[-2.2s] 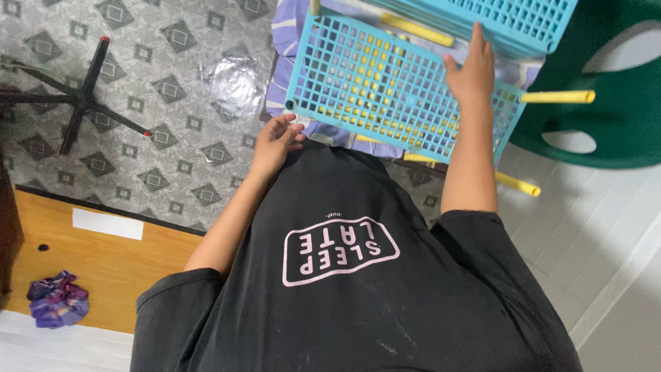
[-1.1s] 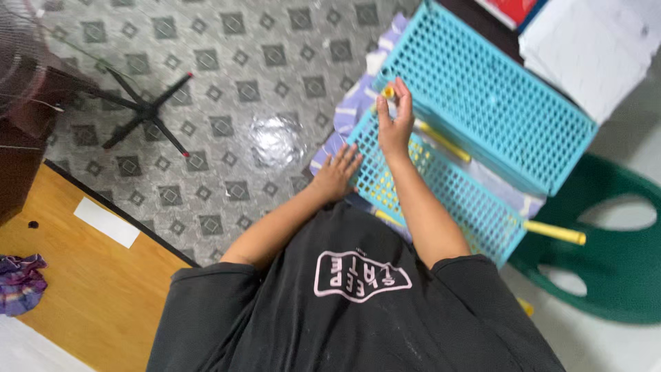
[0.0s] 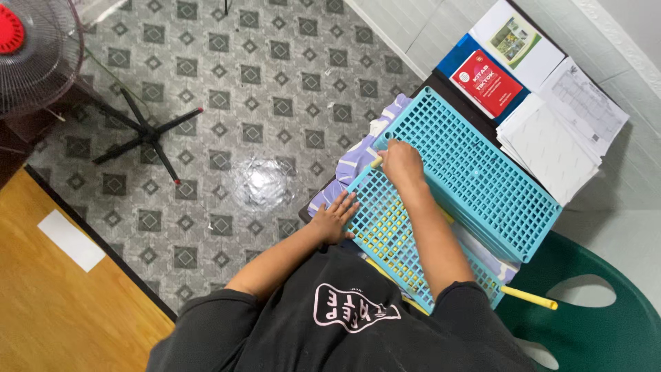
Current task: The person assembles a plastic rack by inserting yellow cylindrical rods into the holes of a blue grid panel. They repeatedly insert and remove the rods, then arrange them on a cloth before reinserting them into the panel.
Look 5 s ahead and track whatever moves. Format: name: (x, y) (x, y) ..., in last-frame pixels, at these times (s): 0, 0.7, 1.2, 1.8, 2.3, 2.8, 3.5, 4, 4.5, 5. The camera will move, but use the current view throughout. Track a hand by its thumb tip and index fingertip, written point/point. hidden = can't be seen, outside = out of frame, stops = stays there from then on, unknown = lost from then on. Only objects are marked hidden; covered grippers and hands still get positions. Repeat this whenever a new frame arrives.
right hand: (380, 152)/(391, 150) (394, 158)/(384, 154) (379, 149)/(389, 146) (378, 149)/(397, 143) (379, 146)/(390, 150) (381, 150)/(378, 144) (381, 145)/(386, 143) (383, 151)/(384, 143) (382, 148)/(382, 144) (375, 147)/(395, 148)

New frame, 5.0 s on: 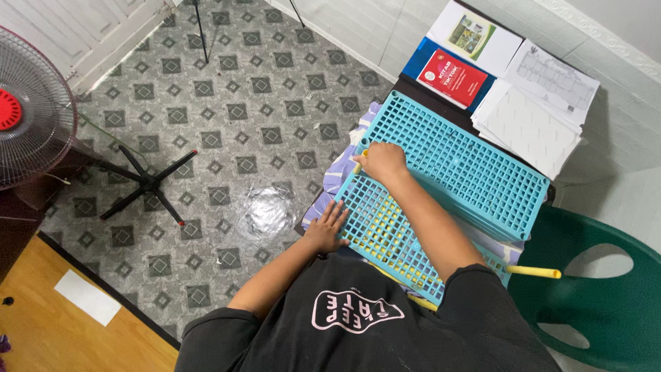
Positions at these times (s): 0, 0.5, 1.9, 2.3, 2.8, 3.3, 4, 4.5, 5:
yellow plastic rod: (360, 162) (357, 166) (358, 164) (357, 165) (356, 165) (374, 143) (434, 203) stops
right hand: (353, 159)/(373, 157) (355, 162)/(363, 152) (355, 162)/(363, 147) (360, 159)/(361, 154) (352, 158)/(364, 151) (391, 141)/(389, 134) (453, 214)/(466, 205) (414, 230)/(431, 214) (400, 237)/(414, 221)

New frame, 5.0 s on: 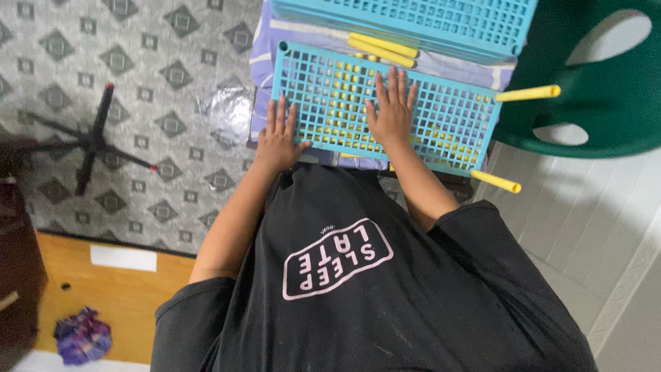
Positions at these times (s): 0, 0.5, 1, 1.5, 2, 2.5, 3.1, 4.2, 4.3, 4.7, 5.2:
yellow plastic rod: (496, 181) (496, 181) (496, 181) (496, 181) (496, 181) (528, 188) (531, 189) (539, 187) stops
left hand: (309, 144)/(290, 103) (312, 143)/(292, 107) (309, 118)/(292, 69) (435, 144)/(440, 110) (437, 140)/(433, 106) (459, 141)/(453, 106) stops
right hand: (367, 101)/(377, 73) (373, 94)/(380, 67) (404, 188)/(401, 185) (533, 195)/(543, 181) (546, 179)/(540, 174) (557, 176)/(547, 198) (543, 190)/(553, 194) (546, 195)/(563, 194) (549, 200)/(565, 195) (551, 191)/(570, 197) (552, 196)/(554, 188)

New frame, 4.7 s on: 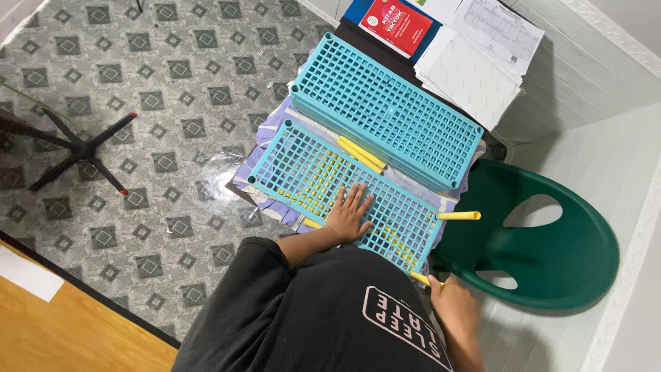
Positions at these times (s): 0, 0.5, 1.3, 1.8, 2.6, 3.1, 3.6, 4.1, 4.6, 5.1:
right hand: (432, 280)/(447, 291) (433, 286)/(436, 281) (435, 282)/(439, 303) (436, 296)/(443, 295) (438, 290)/(448, 296) (436, 288)/(449, 304) (439, 291)/(443, 289) (439, 282)/(450, 294) (442, 292)/(443, 282) (437, 291)/(441, 289)

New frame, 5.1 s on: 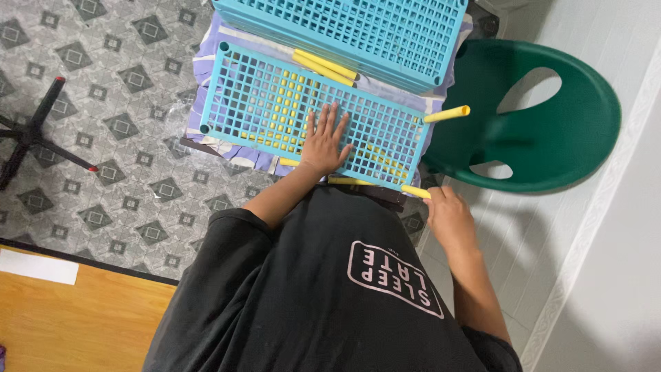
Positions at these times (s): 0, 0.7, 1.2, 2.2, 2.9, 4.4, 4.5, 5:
yellow plastic rod: (420, 192) (421, 195) (426, 135) (359, 92) stops
left hand: (351, 145)/(344, 113) (350, 148)/(344, 115) (350, 146)/(345, 114) (351, 150)/(345, 118) (356, 134)/(331, 103) (348, 129)/(322, 108) (347, 129)/(321, 107) (341, 128)/(317, 105)
right hand: (426, 200)/(430, 197) (421, 201)/(430, 201) (458, 156)/(465, 148) (471, 135)/(504, 122) (458, 118)/(466, 118) (444, 116)/(442, 113) (442, 116)/(441, 114) (439, 123)/(440, 122)

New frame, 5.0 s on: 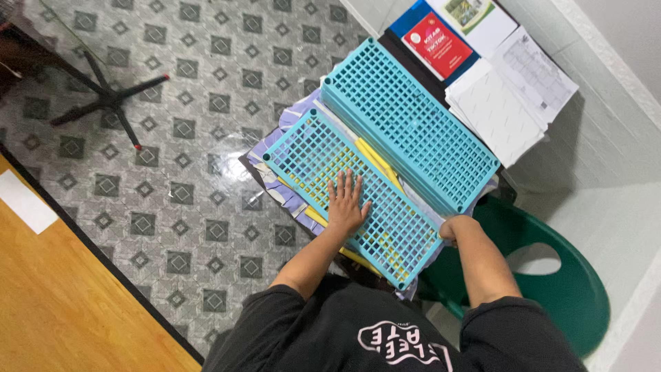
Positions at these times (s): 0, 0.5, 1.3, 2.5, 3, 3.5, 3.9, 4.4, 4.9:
yellow plastic rod: hidden (458, 241) (458, 239) (419, 224) (435, 222) (424, 229) (426, 221) stops
left hand: (369, 201)/(358, 175) (364, 200)/(359, 175) (371, 212)/(380, 192) (398, 225)/(402, 224) (413, 238)/(417, 231) (403, 230)/(409, 225) (406, 237)/(409, 228) (400, 236)/(408, 230) (408, 237)/(408, 227)
right hand: (446, 236)/(447, 236) (448, 243)/(450, 244) (391, 249)/(407, 232) (382, 257)/(397, 247) (388, 254)/(401, 245) (385, 256)/(402, 244) (378, 254)/(392, 241) (383, 254)/(399, 244) (382, 252)/(399, 242)

